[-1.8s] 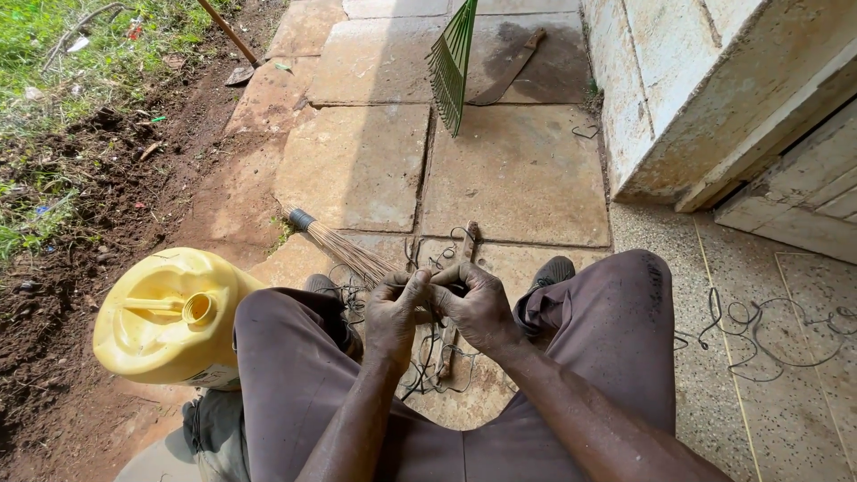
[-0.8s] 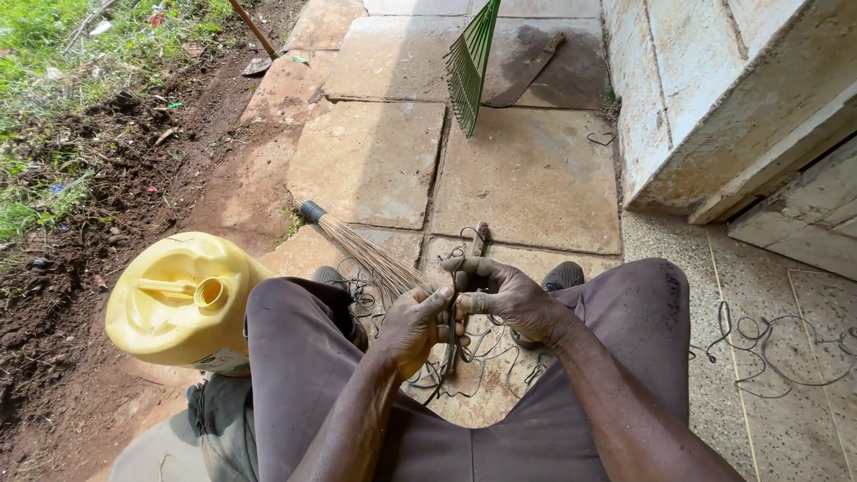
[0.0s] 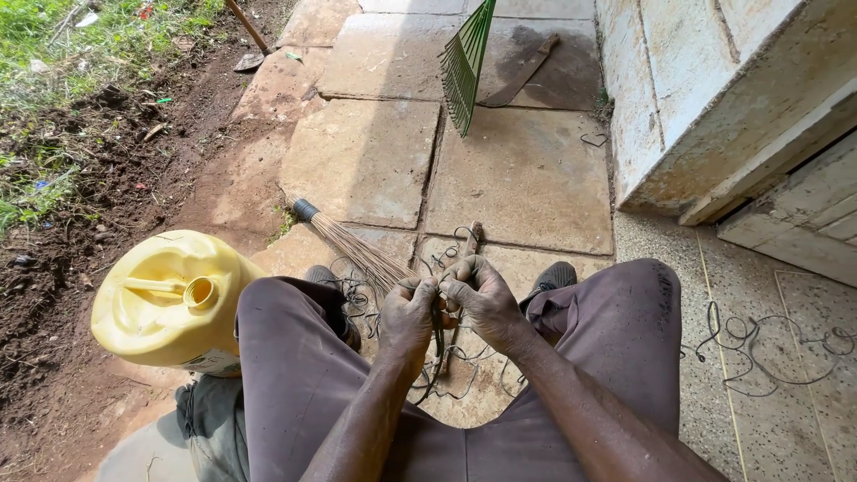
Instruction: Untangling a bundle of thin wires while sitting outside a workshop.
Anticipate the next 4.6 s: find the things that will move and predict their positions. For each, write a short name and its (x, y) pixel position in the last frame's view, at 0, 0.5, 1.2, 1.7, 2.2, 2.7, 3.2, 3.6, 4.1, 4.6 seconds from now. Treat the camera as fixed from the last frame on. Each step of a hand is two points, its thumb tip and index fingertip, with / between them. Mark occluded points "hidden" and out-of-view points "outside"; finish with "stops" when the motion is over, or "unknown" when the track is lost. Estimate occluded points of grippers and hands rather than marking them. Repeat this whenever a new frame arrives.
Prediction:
tangled bundle of thin black wires: (438, 328) (442, 326) (452, 332) (468, 316) (481, 309) (476, 319) (463, 315) (463, 323) (466, 329) (471, 332)
left hand: (433, 276)/(433, 285) (446, 280)/(436, 282) (443, 281)/(437, 284) (438, 301)/(454, 276) (455, 292)/(465, 274) (451, 290)/(449, 296) (453, 291)/(447, 300) (448, 290)/(447, 279) (466, 312)/(467, 270) (457, 313)/(458, 281)
right hand: (441, 282)/(458, 277) (446, 277)/(465, 272) (447, 269)/(445, 269) (462, 256)/(464, 261) (460, 261)/(466, 266) (450, 269)/(453, 269) (452, 276)/(445, 269) (446, 295)/(449, 248) (451, 312)/(442, 258) (458, 310)/(449, 263)

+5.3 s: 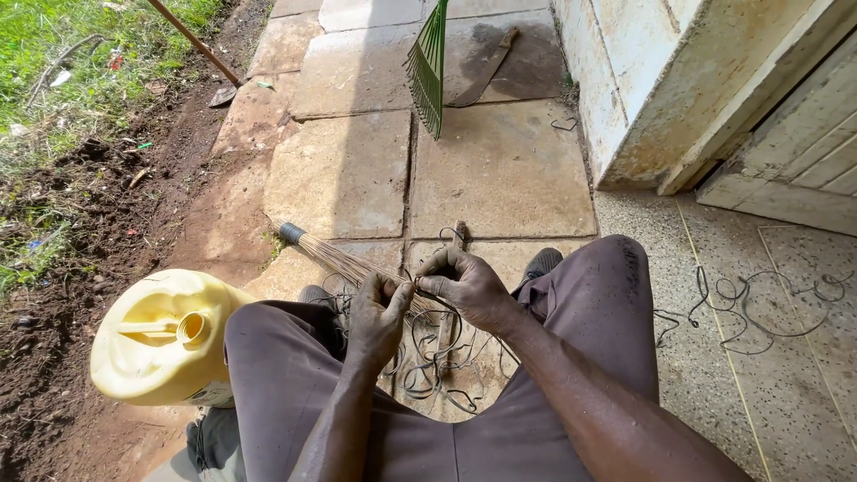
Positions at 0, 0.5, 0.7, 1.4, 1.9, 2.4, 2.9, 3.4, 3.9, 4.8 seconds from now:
tangled bundle of thin black wires: (449, 311) (454, 319) (449, 318) (450, 306) (453, 307) (452, 306) (440, 320) (438, 321) (430, 316) (444, 323)
left hand: (406, 285)/(393, 297) (424, 299)/(404, 306) (425, 293)/(411, 308) (405, 278)/(413, 283) (430, 290)/(427, 263) (426, 290)/(432, 279) (420, 283)/(414, 290) (414, 294)/(424, 302) (400, 276)/(412, 282) (411, 300)/(417, 291)
right hand: (419, 282)/(421, 272) (415, 300)/(409, 289) (416, 280)/(418, 283) (432, 257)/(434, 263) (430, 261)/(433, 270) (435, 259)/(438, 265) (424, 274)/(427, 278) (420, 292)/(421, 284) (420, 275)/(424, 272) (422, 281)/(426, 268)

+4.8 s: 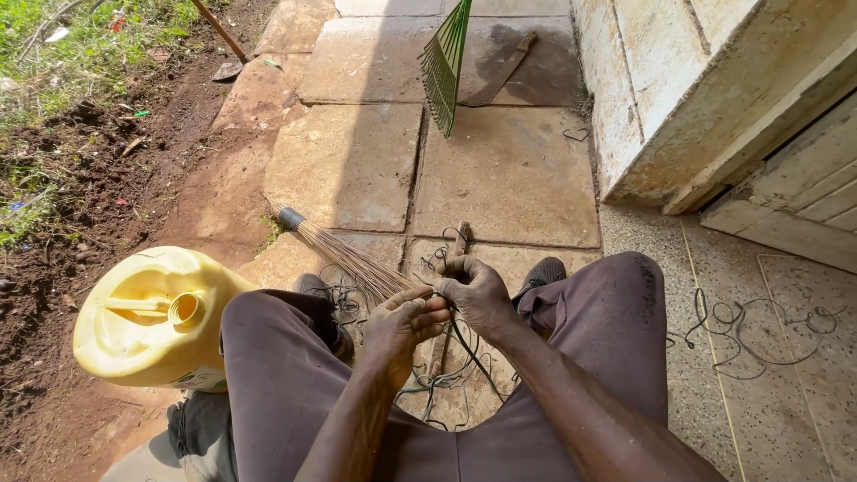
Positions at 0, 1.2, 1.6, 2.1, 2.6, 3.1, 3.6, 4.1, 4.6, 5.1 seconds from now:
tangled bundle of thin black wires: (454, 325) (432, 320) (437, 329) (431, 328) (430, 333) (439, 332) (437, 333) (441, 333) (453, 325) (457, 330)
left hand: (423, 300)/(429, 291) (408, 277)/(412, 291) (419, 284)/(423, 297) (413, 290)/(415, 303) (415, 295)/(419, 308) (430, 297)/(431, 311) (425, 291)/(428, 302) (431, 294)/(431, 304) (439, 301)/(444, 292) (440, 310)/(444, 309)
right hand: (434, 281)/(439, 268) (436, 280)/(432, 278) (439, 297)/(438, 286) (438, 289)/(440, 281) (429, 297)/(423, 289) (434, 301)/(423, 281) (439, 289)/(431, 286) (443, 291)/(434, 293) (447, 284)/(448, 285) (433, 299)/(459, 295)

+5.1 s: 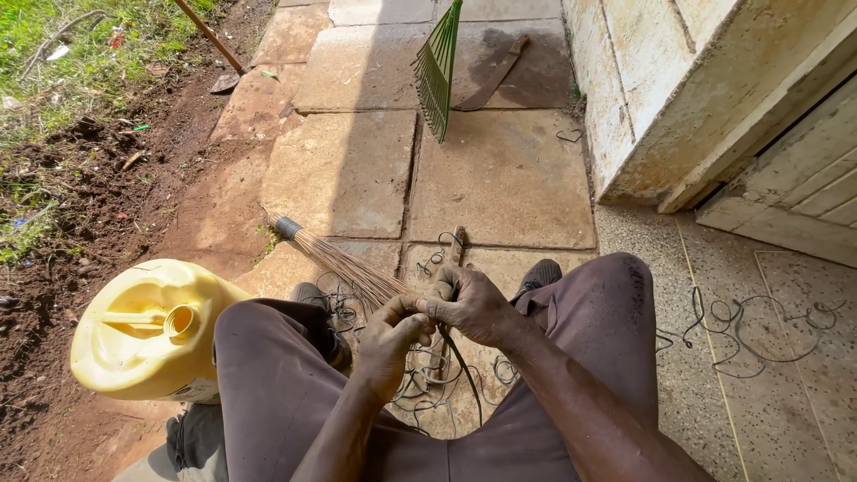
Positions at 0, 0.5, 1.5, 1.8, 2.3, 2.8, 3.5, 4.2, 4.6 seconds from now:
tangled bundle of thin black wires: (445, 333) (448, 319) (423, 321) (421, 324) (417, 319) (430, 320) (428, 329) (431, 340) (425, 344)
left hand: (427, 315)/(431, 313) (400, 291)/(414, 291) (396, 281)/(410, 270) (404, 287)/(414, 280) (403, 301)/(410, 292) (404, 294)/(401, 275) (401, 293)/(404, 278) (415, 289)/(404, 288) (406, 287)/(408, 300)
right hand: (420, 304)/(445, 298) (431, 283)/(427, 287) (421, 284)/(421, 293) (424, 282)/(421, 294) (427, 303)/(426, 306) (422, 295)/(413, 311) (427, 275)/(419, 283) (420, 282)/(424, 309) (410, 304)/(398, 302)

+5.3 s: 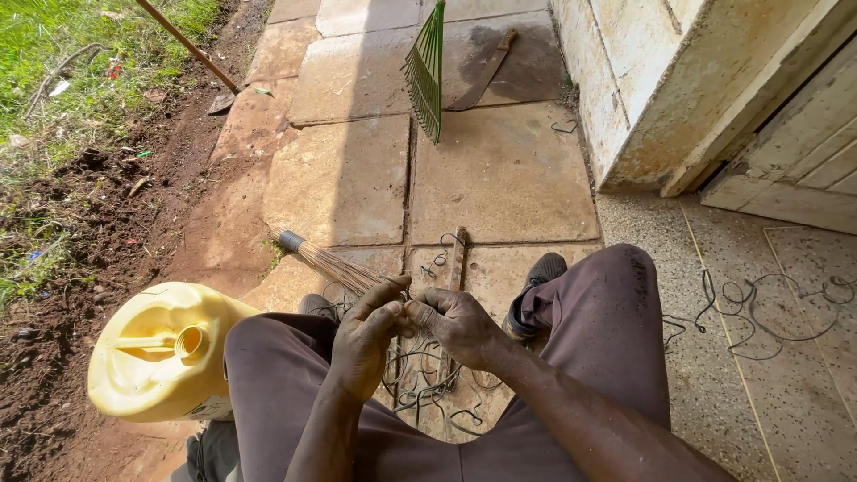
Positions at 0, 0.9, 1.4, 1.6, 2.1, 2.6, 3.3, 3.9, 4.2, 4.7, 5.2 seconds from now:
tangled bundle of thin black wires: (423, 353) (428, 342) (427, 343) (430, 346) (419, 348) (432, 333) (441, 325) stops
left hand: (398, 306)/(407, 280) (413, 305)/(407, 289) (408, 300)/(413, 299) (407, 304)/(401, 298) (398, 301)/(392, 301) (404, 308)/(398, 280) (405, 307)/(405, 284) (407, 309)/(403, 288) (406, 311)/(405, 288) (410, 306)/(398, 293) (406, 308)/(409, 286)
right hand: (407, 307)/(409, 329) (424, 285)/(415, 305) (431, 281)/(422, 299) (424, 284)/(415, 299) (415, 292)/(408, 306) (420, 298)/(412, 296) (426, 301)/(421, 291) (425, 299)/(421, 293) (428, 300)/(419, 293) (424, 305)/(416, 297) (425, 297)/(418, 292)

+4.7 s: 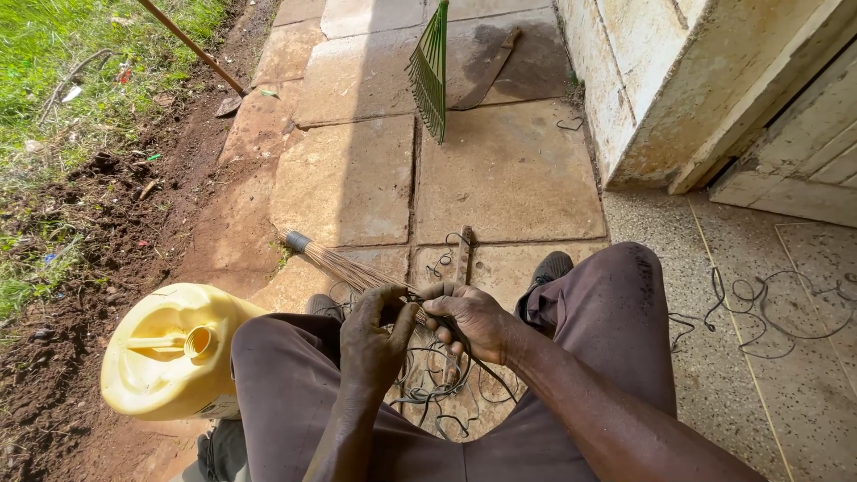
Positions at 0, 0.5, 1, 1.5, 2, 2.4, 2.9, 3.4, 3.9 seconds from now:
tangled bundle of thin black wires: (449, 328) (451, 326) (447, 327) (444, 329) (446, 327) (446, 326) (420, 345) (408, 346) (406, 346)
left hand: (414, 307)/(402, 294) (411, 310)/(414, 288) (410, 300)/(407, 297) (409, 306)/(403, 309) (414, 305)/(408, 303) (413, 304)/(402, 287) (422, 357)/(385, 340) (423, 354)/(389, 349) (406, 354)/(390, 348)
right hand: (429, 306)/(420, 298) (429, 298)/(423, 294) (424, 300)/(423, 295) (423, 303)/(425, 298) (426, 303)/(429, 296) (425, 303)/(427, 299) (420, 333)/(420, 334) (416, 341)/(417, 338) (414, 337)/(414, 339)

